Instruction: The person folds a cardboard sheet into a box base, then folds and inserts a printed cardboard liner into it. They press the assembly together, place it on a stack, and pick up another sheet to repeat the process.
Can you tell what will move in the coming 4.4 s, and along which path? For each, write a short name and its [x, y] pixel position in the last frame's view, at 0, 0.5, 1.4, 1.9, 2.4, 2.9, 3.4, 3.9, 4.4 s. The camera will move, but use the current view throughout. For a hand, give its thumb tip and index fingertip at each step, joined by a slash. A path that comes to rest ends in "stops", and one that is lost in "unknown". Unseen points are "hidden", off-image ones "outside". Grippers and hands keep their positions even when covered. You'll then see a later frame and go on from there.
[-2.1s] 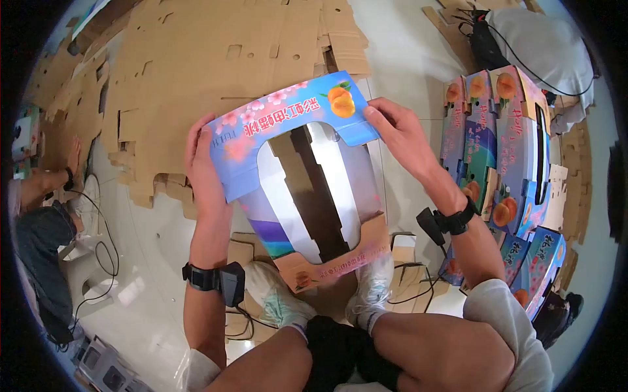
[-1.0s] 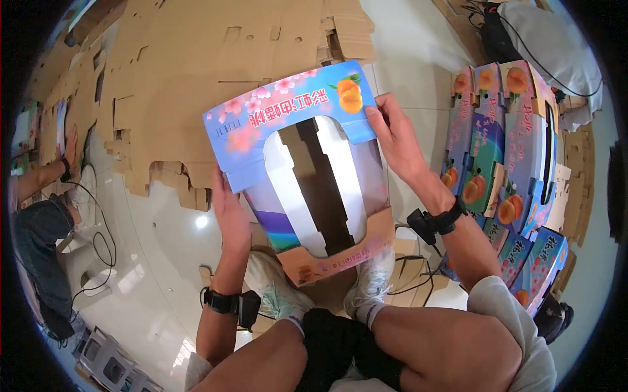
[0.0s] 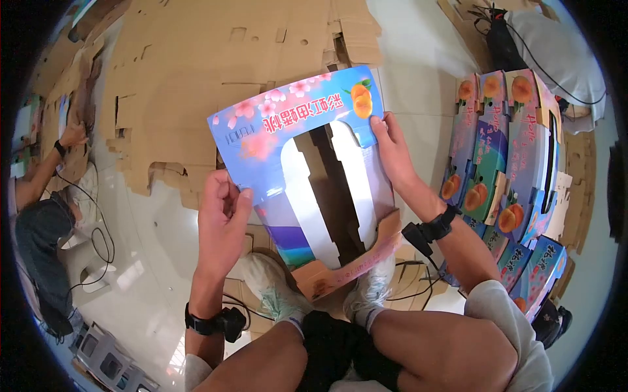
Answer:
printed peach carton: [314, 184] [305, 185] [307, 183] [303, 187] [306, 179] [305, 175] [305, 172] [307, 175] [333, 138]
left hand: [247, 190]/[242, 179] [234, 184]/[236, 173] [234, 185]/[233, 179] [253, 187]/[230, 158] [299, 202]/[288, 150] [309, 192]/[284, 138] [311, 202]/[294, 166] [261, 209]/[233, 187] [321, 249]/[284, 192]
right hand: [371, 116]/[369, 121] [357, 123]/[361, 126] [356, 123]/[361, 127] [355, 135]/[376, 106] [338, 183]/[343, 126] [330, 161]/[347, 109] [341, 183]/[354, 138] [345, 196]/[341, 164] [308, 213]/[332, 127]

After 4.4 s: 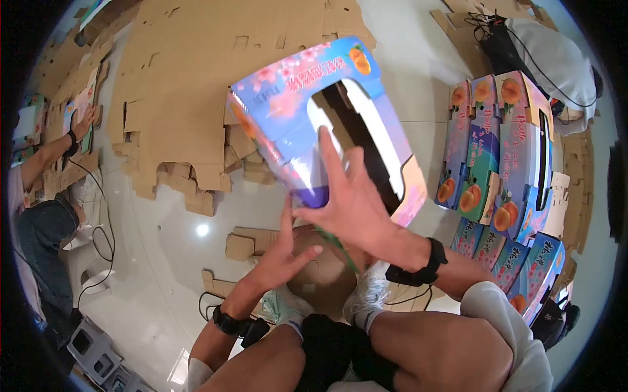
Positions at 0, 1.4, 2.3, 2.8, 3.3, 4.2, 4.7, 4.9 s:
printed peach carton: [329, 137] [548, 153] stops
printed peach carton: [228, 69] [230, 65] [279, 111] [275, 96] [261, 93] [279, 99] [274, 110] [276, 113]
left hand: [320, 246]/[285, 193] [217, 186]/[207, 177] [343, 313]/[354, 284] [218, 210]/[197, 195] [239, 199]/[229, 169] [258, 214]/[248, 187] [269, 218]/[262, 199] [213, 224]/[195, 209]
right hand: [307, 211]/[329, 131] [548, 166]/[552, 149] [350, 235]/[345, 222] [350, 190]/[344, 145] [411, 164]/[401, 136] [376, 190]/[373, 184] [348, 181]/[336, 144] [341, 182]/[361, 137]

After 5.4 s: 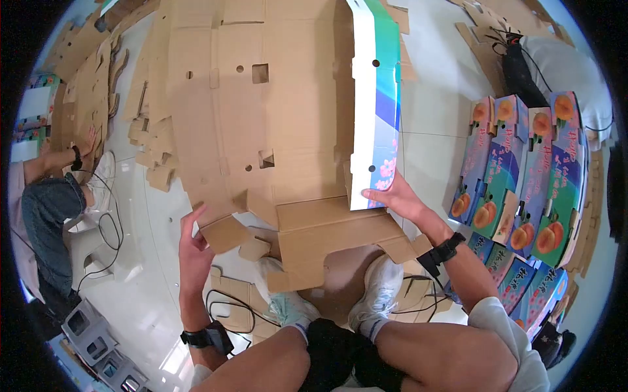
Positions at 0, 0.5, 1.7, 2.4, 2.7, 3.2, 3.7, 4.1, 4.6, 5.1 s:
printed peach carton: [299, 122] [326, 119] [331, 113] [325, 114] [324, 114] [321, 119] [325, 121] stops
left hand: [216, 233]/[211, 208] [317, 233]/[320, 213] [338, 217]/[354, 182] [325, 188]/[349, 167] [326, 185]/[352, 167] [325, 188]/[351, 171] [264, 201]/[263, 184] [269, 189]/[263, 170] [276, 209]/[258, 184] [272, 202]/[266, 180]
right hand: [364, 192]/[370, 159] [364, 198]/[374, 158] [382, 210]/[391, 185] [404, 171]/[411, 148] [401, 175]/[406, 163] [395, 159]/[400, 153] [385, 178]/[380, 166] [387, 182]/[381, 168] stops

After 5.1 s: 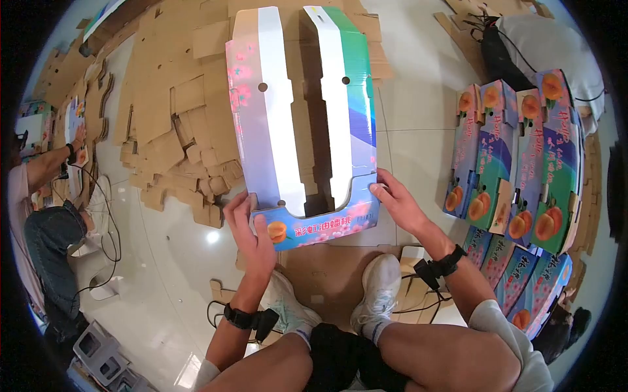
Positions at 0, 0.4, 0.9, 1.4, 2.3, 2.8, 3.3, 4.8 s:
printed peach carton: [306, 129] [305, 132] [308, 161] [309, 170] [283, 186] [295, 186] [311, 175] [314, 197]
left hand: [257, 215]/[250, 194] [262, 208]/[251, 189] [265, 221]/[249, 194] [281, 109]/[267, 82] [243, 127]/[238, 138] [250, 139]/[250, 130] [200, 126]/[197, 120] [245, 136]/[227, 113]
right hand: [371, 186]/[368, 171] [370, 186]/[368, 170] [373, 205]/[374, 192] [313, 108]/[313, 76] [288, 120]/[304, 122] [305, 106]/[322, 112] [383, 68]/[388, 63] [375, 115]/[383, 127]

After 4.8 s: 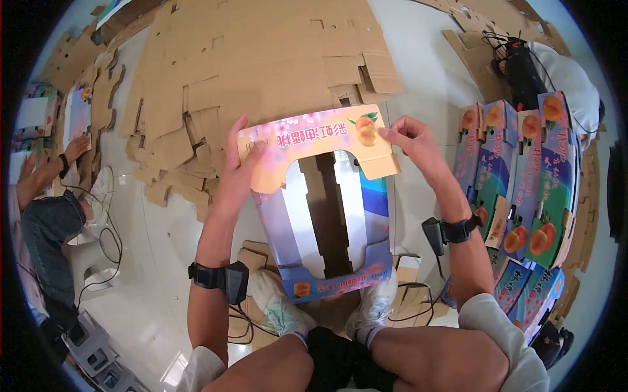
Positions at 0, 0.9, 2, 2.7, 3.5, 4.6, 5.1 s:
printed peach carton: [322, 204] [320, 201] [319, 205] [318, 201] [319, 202] [582, 186] [581, 190]
left hand: [259, 140]/[241, 116] [253, 139]/[248, 123] [267, 200]/[237, 168] [307, 221]/[314, 183] [272, 230]/[269, 216] [242, 180]/[241, 174] [256, 155]/[263, 166]
right hand: [384, 129]/[390, 141] [384, 134]/[377, 147] [384, 192]/[393, 169] [348, 210]/[343, 173] [304, 273]/[317, 224] [587, 214]/[601, 194] [495, 203]/[499, 175]

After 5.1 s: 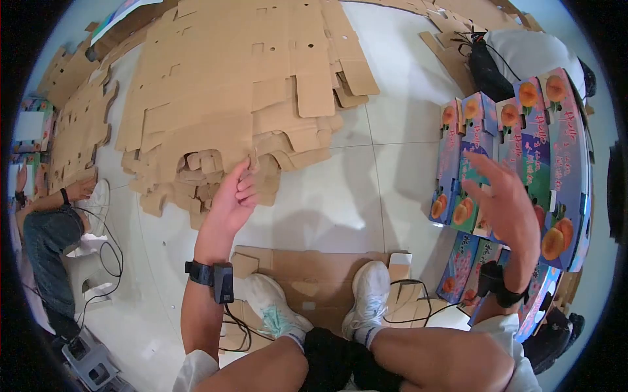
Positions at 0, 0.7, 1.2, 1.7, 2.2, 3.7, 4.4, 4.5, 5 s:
printed peach carton: [235, 78] [261, 124] [264, 103] [264, 127] [266, 130] [277, 146] [294, 156] stops
left hand: [242, 160]/[249, 169] [386, 285]/[384, 274] [237, 207]/[215, 188] [226, 223]/[220, 211] [232, 224]/[225, 210] [305, 288]/[307, 281] [312, 341]/[318, 344] [312, 340]/[318, 342] [219, 253]/[215, 251]
right hand: [472, 185]/[474, 158] [338, 185]/[360, 134] [345, 188]/[339, 153] [407, 197]/[398, 167] [385, 188]/[385, 164] [346, 204]/[354, 173] [366, 215]/[376, 183] stops

